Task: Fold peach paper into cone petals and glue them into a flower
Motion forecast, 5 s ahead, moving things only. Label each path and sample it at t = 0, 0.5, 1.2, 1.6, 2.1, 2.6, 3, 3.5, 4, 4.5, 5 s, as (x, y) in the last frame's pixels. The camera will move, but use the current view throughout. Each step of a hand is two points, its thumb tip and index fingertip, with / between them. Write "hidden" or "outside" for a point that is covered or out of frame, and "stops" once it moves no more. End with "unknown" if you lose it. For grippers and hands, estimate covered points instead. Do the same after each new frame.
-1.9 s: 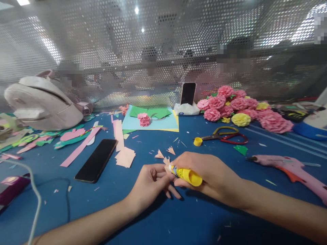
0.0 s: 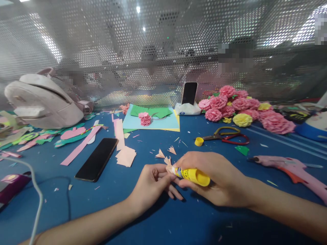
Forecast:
yellow glue stick: (191, 175) (188, 174) (191, 175) (188, 179) (186, 180) (187, 181) (188, 182) (188, 181) (197, 173) (192, 179) (189, 138)
left hand: (182, 171)/(182, 181) (182, 172)/(183, 181) (178, 168)/(181, 180) (178, 170)/(181, 185) (179, 170)/(180, 184) (179, 170)/(180, 184) (178, 171)/(180, 185) (177, 170)/(180, 183) (175, 166)/(180, 173) (179, 171)/(185, 177) (176, 167)/(182, 178)
right hand: (184, 181)/(181, 174) (182, 182)/(176, 172) (184, 182)/(182, 172) (180, 186)/(176, 178) (184, 183)/(177, 182) (184, 183)/(177, 183) (183, 184)/(176, 182) (184, 183)/(175, 182) (189, 179)/(185, 170) (185, 187)/(180, 176) (187, 137)/(186, 131)

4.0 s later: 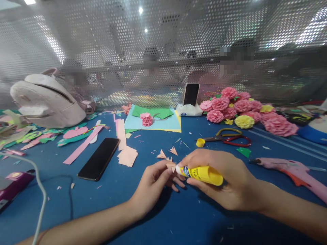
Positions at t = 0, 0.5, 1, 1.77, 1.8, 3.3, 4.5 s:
yellow glue stick: (200, 174) (195, 179) (191, 139) (187, 142) (187, 142) (197, 140) (197, 140)
peach paper flower of glued cones: (172, 167) (172, 170) (173, 169) (188, 201) (188, 202) (177, 182) (175, 177)
peach paper cone petal: (170, 160) (170, 160) (170, 160) (170, 160) (170, 160) hidden (179, 164)
left hand: (177, 166)/(182, 173) (182, 172)/(187, 178) (179, 168)/(184, 179) (188, 196)/(198, 216) (189, 196)/(197, 216) (173, 180)/(183, 185) (180, 175)/(187, 179)
right hand: (191, 179)/(188, 170) (187, 187)/(183, 177) (189, 138)/(188, 132) (187, 141)/(190, 131) (187, 141)/(189, 131) (176, 171)/(175, 173) (179, 167)/(178, 164)

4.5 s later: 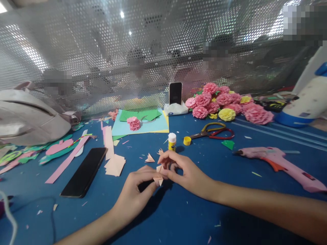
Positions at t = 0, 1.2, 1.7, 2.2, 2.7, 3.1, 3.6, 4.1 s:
peach paper flower of glued cones: (158, 181) (162, 190) (161, 191) (162, 190) (164, 190) (166, 193) (162, 188) (166, 193)
peach paper cone petal: (159, 168) (158, 173) (157, 173) (158, 173) (160, 175) (161, 176) (159, 173) hidden
left hand: (162, 179)/(171, 181) (166, 188)/(176, 180) (165, 188)/(174, 181) (164, 187)/(174, 184) (165, 187)/(175, 192) (168, 190)/(178, 187) (167, 186)/(176, 185) (168, 189)/(175, 200)
right hand: (161, 170)/(161, 167) (161, 174)/(163, 174) (165, 176)/(162, 177) (159, 175)/(163, 173) (161, 178)/(165, 173) (161, 178)/(167, 172) (161, 165)/(162, 166) (163, 175)/(163, 178)

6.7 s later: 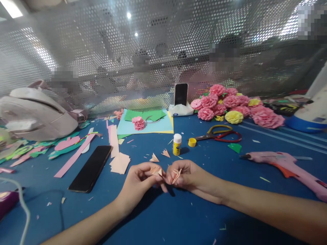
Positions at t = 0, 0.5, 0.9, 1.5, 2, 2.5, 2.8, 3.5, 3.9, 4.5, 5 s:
peach paper flower of glued cones: (157, 171) (158, 177) (160, 180) (161, 182) (160, 181) (162, 176) (161, 172) (162, 171) (163, 171) (165, 181) (164, 181)
peach paper cone petal: (176, 176) (169, 180) (168, 183) (166, 182) (165, 181) hidden hidden hidden hidden hidden hidden
left hand: (164, 175)/(164, 177) (158, 176)/(161, 178) (161, 179)/(163, 181) (161, 179)/(165, 180) (160, 178)/(164, 180) (161, 178)/(166, 185) (161, 177)/(165, 189) (162, 173)/(166, 191) (163, 176)/(168, 191) (162, 184)/(173, 177) (160, 184)/(173, 178)
right hand: (176, 182)/(174, 180) (169, 185)/(173, 180) (168, 187)/(171, 182) (165, 187)/(170, 183) (164, 185)/(170, 182) (161, 180)/(171, 180) (160, 173)/(169, 178) (160, 173)/(170, 175) (161, 174)/(171, 177) (171, 179)/(171, 180) (172, 178)/(166, 179)

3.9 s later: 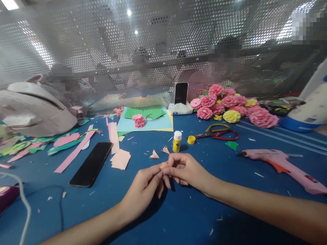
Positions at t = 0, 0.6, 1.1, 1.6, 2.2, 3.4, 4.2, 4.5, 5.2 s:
peach paper flower of glued cones: (164, 166) (166, 175) (166, 175) (165, 173) (163, 171) (167, 173) stops
left hand: (164, 170)/(169, 185) (164, 178)/(174, 172) (162, 179)/(174, 173) (163, 175)/(174, 167) (164, 173)/(174, 173) (170, 176)/(178, 184) (174, 172)/(181, 180) (174, 172)/(181, 180) (175, 171)/(183, 178)
right hand: (163, 168)/(172, 171) (173, 173)/(172, 174) (173, 172)/(167, 173) (172, 171)/(168, 172) (166, 170)/(166, 171) (163, 174)/(166, 173) (162, 175)/(163, 175) (163, 174)/(163, 176) (161, 173)/(166, 175)

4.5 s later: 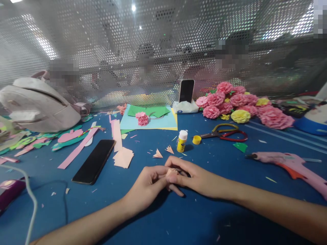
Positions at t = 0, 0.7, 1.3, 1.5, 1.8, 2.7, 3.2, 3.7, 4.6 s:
peach paper flower of glued cones: (172, 173) (173, 172) (170, 168) (156, 156) (154, 154) (155, 154) (170, 170) (170, 173) (170, 174)
left hand: (180, 174)/(187, 183) (181, 173)/(189, 180) (176, 169)/(185, 174) (161, 158)/(167, 158) (156, 154)/(162, 153) (158, 155)/(163, 153) (177, 173)/(179, 178) (179, 175)/(186, 184) (174, 173)/(182, 186)
right hand: (168, 176)/(168, 178) (165, 174)/(171, 177) (172, 183)/(169, 180) (173, 164)/(168, 167) (173, 170)/(181, 175) (179, 152)/(170, 154) (175, 168)/(174, 170) (175, 174)/(174, 174) (175, 168)/(174, 173)

